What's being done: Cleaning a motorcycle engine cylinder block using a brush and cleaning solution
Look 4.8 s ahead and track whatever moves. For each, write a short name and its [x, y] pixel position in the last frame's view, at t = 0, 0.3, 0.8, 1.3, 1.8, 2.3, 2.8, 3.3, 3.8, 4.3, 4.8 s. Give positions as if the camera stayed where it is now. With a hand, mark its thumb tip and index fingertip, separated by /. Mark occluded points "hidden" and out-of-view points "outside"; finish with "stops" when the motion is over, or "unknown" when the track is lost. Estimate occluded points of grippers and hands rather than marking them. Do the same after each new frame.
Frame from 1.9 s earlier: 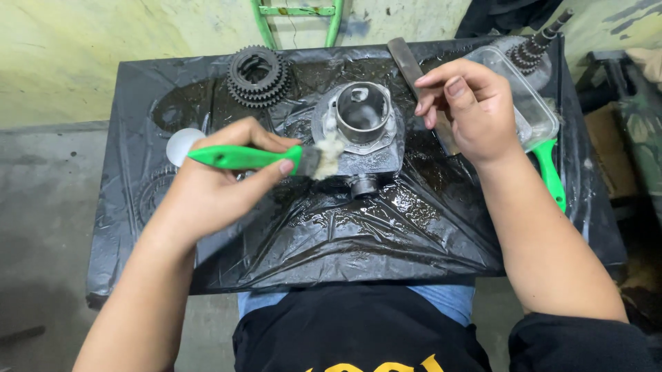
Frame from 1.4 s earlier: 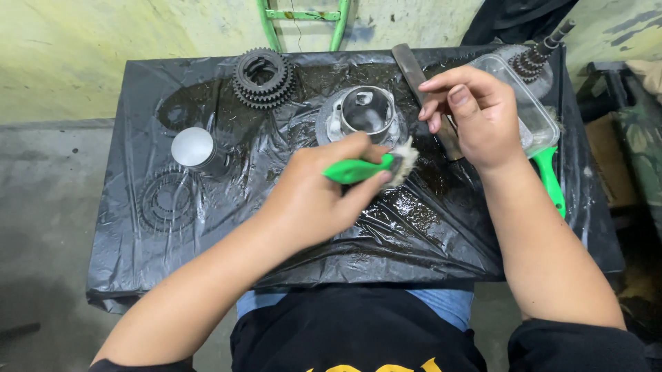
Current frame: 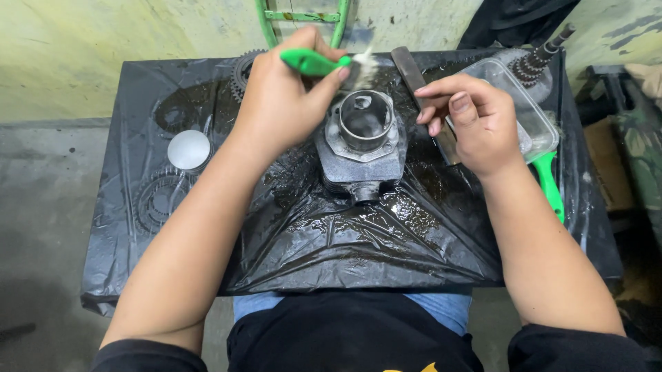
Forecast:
green-handled paintbrush with pale bristles: [329, 66] [322, 64] [286, 121] [362, 187] [372, 181] [306, 153] [306, 97] [356, 67] [297, 91] [275, 131] [325, 159]
left hand: [344, 71]/[333, 68] [339, 69]/[326, 70] [296, 126]/[280, 128] [371, 197]/[362, 192] [384, 186]/[379, 185] [317, 160]/[297, 160] [314, 108]/[303, 104] [370, 77]/[357, 72] [309, 97]/[290, 95] [293, 136]/[282, 136] [348, 163]/[350, 157]
right hand: [455, 96]/[421, 94] [454, 98]/[420, 94] [447, 98]/[413, 96] [436, 98]/[408, 99] [433, 100]/[411, 99] [431, 100]/[412, 97] [433, 98]/[412, 97] [445, 90]/[424, 89] [446, 88]/[424, 86] [483, 79]/[424, 89] [501, 76]/[418, 95]

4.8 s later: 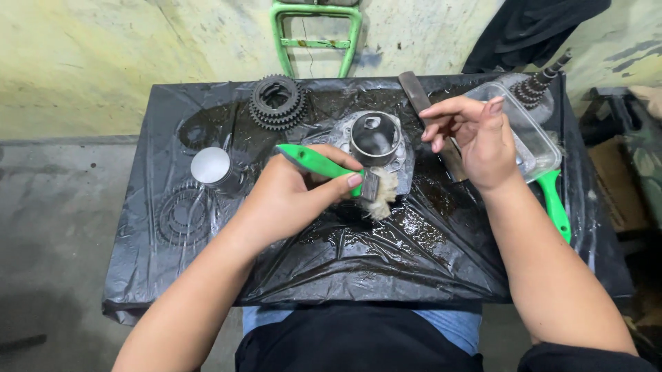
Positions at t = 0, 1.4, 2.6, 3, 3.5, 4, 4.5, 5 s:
green-handled paintbrush with pale bristles: [337, 175] [331, 100] [289, 156] [303, 173] [402, 197] [428, 166] [443, 158] [450, 159]
left hand: [359, 178]/[360, 173] [343, 104]/[348, 92] [303, 157]/[310, 149] [315, 179]/[320, 168] [389, 204]/[390, 185] [322, 127]/[318, 132] [312, 125]/[320, 125] [310, 128]/[317, 125]
right hand: [500, 101]/[424, 116] [502, 98]/[426, 113] [497, 98]/[425, 115] [420, 134]/[411, 130] [386, 225]/[386, 161] [431, 165]/[410, 156] [444, 132]/[432, 152] [448, 131]/[436, 158]

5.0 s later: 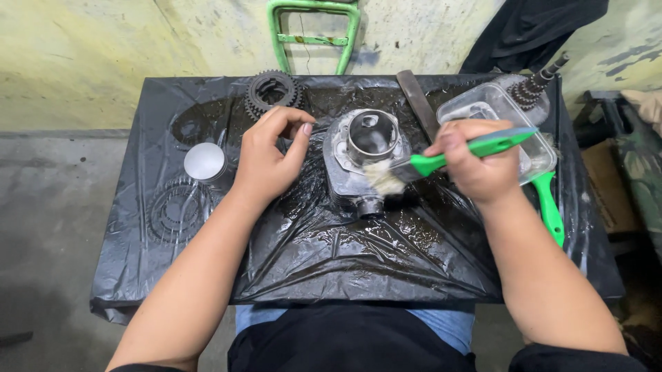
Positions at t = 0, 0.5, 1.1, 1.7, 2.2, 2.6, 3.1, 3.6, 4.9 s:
green-handled paintbrush with pale bristles: [447, 158] [456, 155] [445, 163] [424, 161] [454, 152] [402, 170] [399, 167] [419, 164] [466, 112]
left hand: [305, 125]/[313, 121] [303, 127]/[308, 125] [312, 134]/[318, 133] stops
right hand: [446, 130]/[432, 157] [458, 125]/[444, 153] [448, 135]/[429, 162] [431, 151]/[412, 157] [463, 120]/[443, 148] [400, 171]/[395, 168] [408, 174]/[397, 164] [428, 146]/[413, 161] [490, 85]/[467, 102]

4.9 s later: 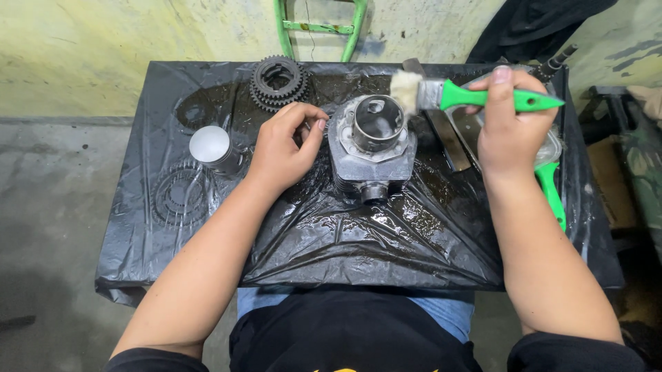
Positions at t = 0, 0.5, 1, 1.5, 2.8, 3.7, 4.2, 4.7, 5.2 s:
green-handled paintbrush with pale bristles: [474, 98] [488, 116] [491, 90] [483, 109] [468, 94] [461, 89] [448, 96] [440, 108] [451, 92]
right hand: [499, 71]/[475, 89] [523, 80]/[481, 112] [553, 72]/[510, 85] [538, 79]/[489, 102] [494, 76]/[489, 83] [478, 80]/[469, 82] [460, 90]/[453, 91] [460, 103]/[446, 97] [471, 88]/[457, 85]

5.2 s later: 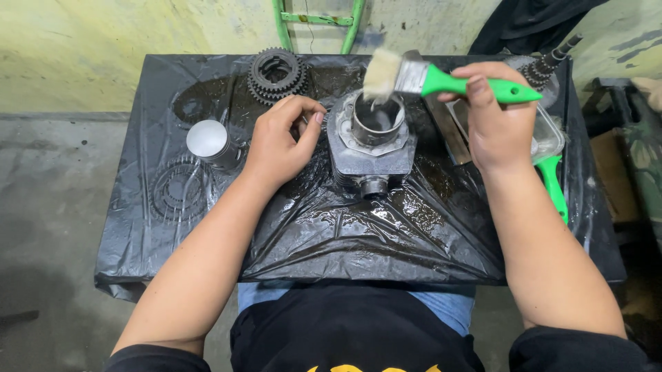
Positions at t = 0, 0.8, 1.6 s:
green-handled paintbrush with pale bristles: [451, 84] [463, 117] [484, 83]
right hand: [472, 79]/[458, 77] [493, 78]/[463, 111] [549, 47]/[501, 79]

